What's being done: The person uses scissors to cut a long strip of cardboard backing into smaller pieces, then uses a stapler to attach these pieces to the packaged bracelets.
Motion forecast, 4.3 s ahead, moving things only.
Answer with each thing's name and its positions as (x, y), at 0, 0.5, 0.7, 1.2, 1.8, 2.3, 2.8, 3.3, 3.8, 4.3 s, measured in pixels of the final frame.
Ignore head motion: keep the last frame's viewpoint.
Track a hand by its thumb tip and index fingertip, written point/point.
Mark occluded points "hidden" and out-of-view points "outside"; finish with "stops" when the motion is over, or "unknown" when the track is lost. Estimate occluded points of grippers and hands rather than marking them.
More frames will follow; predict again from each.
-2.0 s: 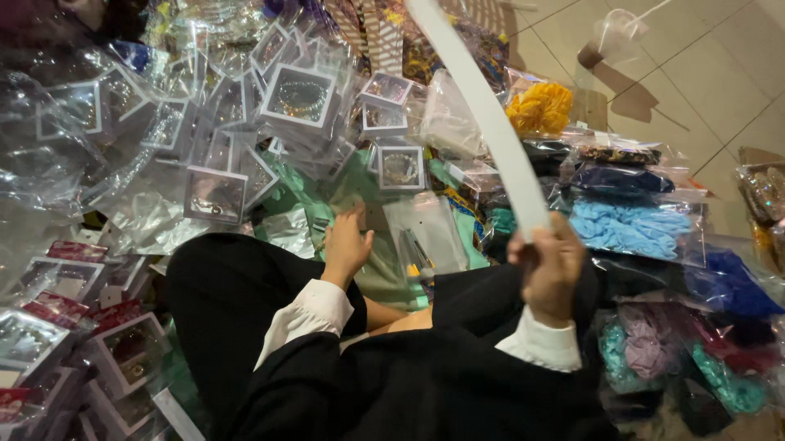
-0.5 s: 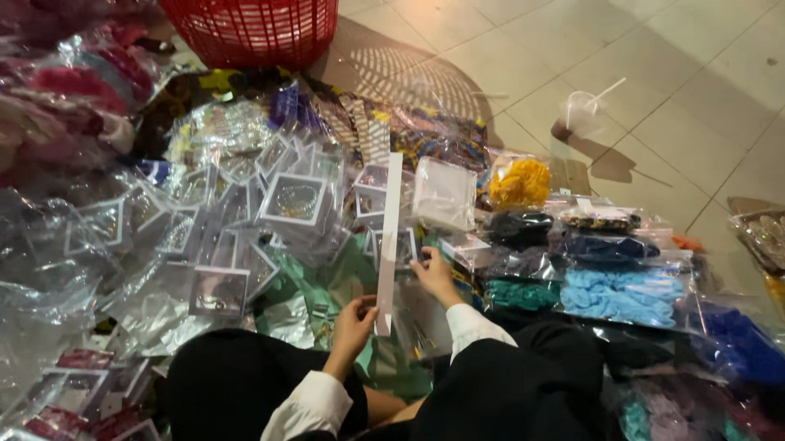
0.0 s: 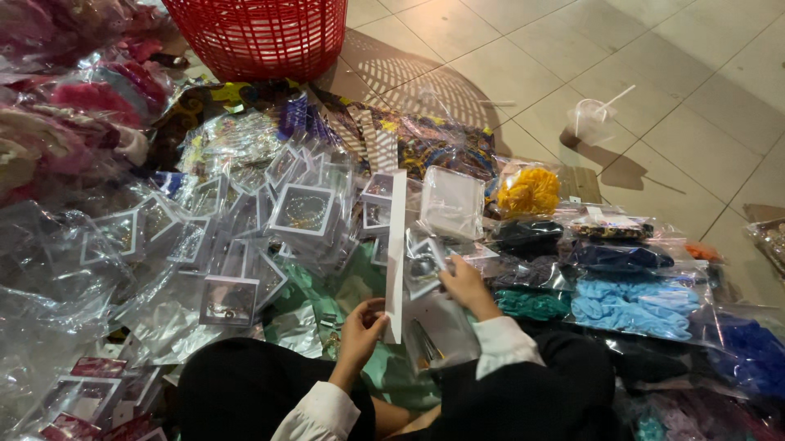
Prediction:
bagged white bracelet display box: (422, 267) (440, 253) (422, 264) (386, 330) (385, 340) stops
left hand: (387, 317)/(387, 302) (393, 334)/(390, 316) (385, 324)/(379, 321) (369, 299)/(373, 302) (375, 303)/(379, 306) (379, 303)/(380, 305) (372, 300)/(374, 299) (366, 296)/(373, 293) stops
right hand: (442, 272)/(442, 264) (447, 281)/(452, 265) (428, 298)/(433, 274) (402, 341)/(394, 315) (397, 304)/(396, 305) (401, 293)/(402, 300) (403, 290)/(398, 288) (407, 282)/(398, 284) (406, 286)/(397, 284) (410, 289)/(395, 286)

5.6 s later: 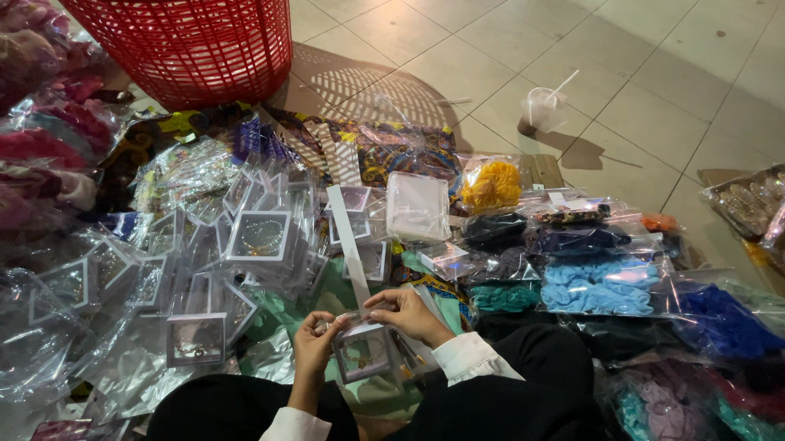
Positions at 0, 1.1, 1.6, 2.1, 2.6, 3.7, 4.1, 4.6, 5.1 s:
long white cardboard strip: (357, 276) (357, 276) (357, 276) (354, 274) (356, 207) (417, 223) (414, 229) (406, 216) (370, 214)
bagged white bracelet display box: (364, 353) (364, 352) (393, 315) (401, 303) (441, 272) (416, 286) (416, 290) (410, 302) (383, 335)
left hand: (345, 319)/(333, 319) (350, 322)/(338, 326) (352, 316)/(359, 318) (368, 315)/(361, 302) (376, 271)/(363, 252) (394, 240)/(410, 257) (406, 252)/(408, 251) (406, 265)/(401, 266) (381, 299)/(370, 285)
right hand: (369, 316)/(363, 306) (366, 321)/(360, 312) (394, 283)/(395, 283) (412, 266)/(413, 267) (462, 242)/(458, 242) (419, 244)/(421, 245) (413, 248)/(416, 247) (404, 259)/(407, 256) (373, 296)/(382, 277)

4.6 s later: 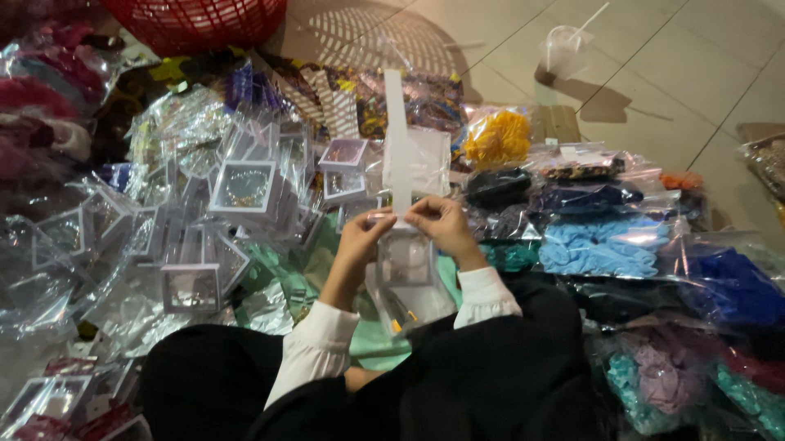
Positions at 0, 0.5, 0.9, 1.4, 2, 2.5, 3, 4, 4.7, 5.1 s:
long white cardboard strip: (401, 169) (362, 167) (377, 165) (341, 187) (333, 192) (354, 190) (330, 190) (304, 188) (356, 194) (349, 200)
bagged white bracelet display box: (406, 260) (377, 292) (381, 293) (381, 315) (379, 314) (382, 306) (380, 310) (365, 305) (369, 314) (371, 315)
metal stapler with orange tip: (397, 309) hidden hidden hidden hidden hidden hidden (404, 297) (385, 249) (377, 266)
left hand: (401, 222)/(397, 223) (376, 257)/(365, 242) (371, 286)/(379, 285) (358, 278)/(361, 275) (359, 280)/(358, 276) (365, 279)/(372, 278) (354, 277)/(354, 272) (338, 276)/(338, 270) (357, 282)/(356, 278) (357, 281)/(355, 280)
right hand: (400, 216)/(405, 212) (368, 253)/(378, 234) (376, 252)/(385, 254) (365, 275)/(371, 271) (364, 276)/(369, 272) (372, 266)/(379, 266) (371, 265)/(372, 262) (396, 292)/(403, 288) (380, 257)/(381, 241) (369, 273)/(372, 257)

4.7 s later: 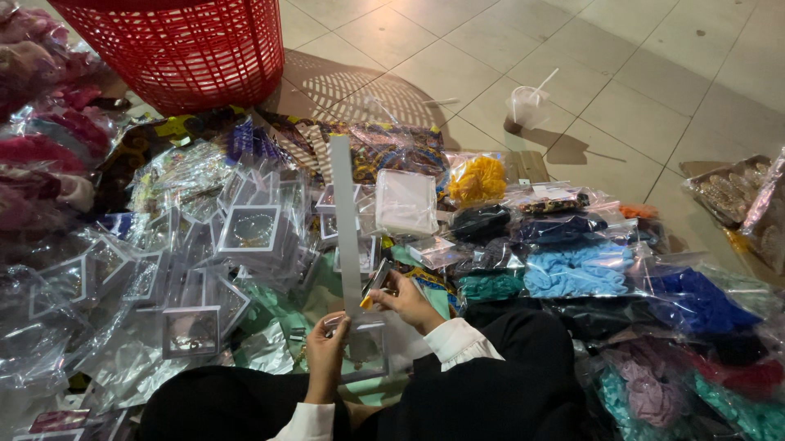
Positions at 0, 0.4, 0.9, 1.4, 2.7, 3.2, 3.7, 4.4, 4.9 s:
long white cardboard strip: (347, 233) (340, 238) (344, 239) (351, 239) (337, 257) (341, 256) (418, 178) (346, 243) (343, 239)
bagged white bracelet display box: (361, 350) (363, 351) (365, 353) (368, 360) (356, 347) (355, 342) (381, 274) (368, 333) (370, 335)
metal stapler with orange tip: (375, 284) (369, 300) (366, 305) (371, 302) hidden hidden (401, 323) stops
bagged white bracelet display box: (250, 229) (250, 229) (250, 229) (250, 229) (250, 229) (251, 229) (258, 235) (318, 282) (353, 326)
left hand: (348, 318)/(348, 315) (348, 318)/(347, 317) (350, 318)/(350, 318) (363, 321)/(359, 321) (281, 277)/(274, 280) (264, 242)/(221, 246) (257, 251)/(247, 257) (323, 296)/(307, 278) (340, 312)/(341, 302)
right hand: (370, 293)/(370, 277) (360, 308)/(362, 293) (356, 310)/(359, 298) (359, 310)/(358, 297) (380, 302)/(382, 293) (364, 318)/(367, 311) (404, 246)/(406, 249) (369, 300)/(374, 293) (356, 294)/(358, 294)

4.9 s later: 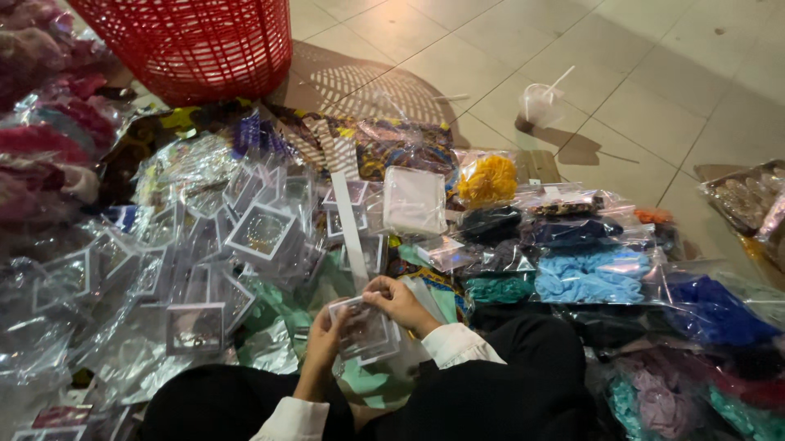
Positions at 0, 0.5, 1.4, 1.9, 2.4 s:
left hand: (346, 312)/(347, 302) (345, 309)/(348, 308) (337, 303)/(342, 303) (335, 303)/(342, 298) (328, 304)/(339, 294)
right hand: (364, 295)/(365, 294) (363, 303)/(366, 304) (371, 288)/(365, 290) (373, 289)/(366, 288) (378, 287)/(365, 284)

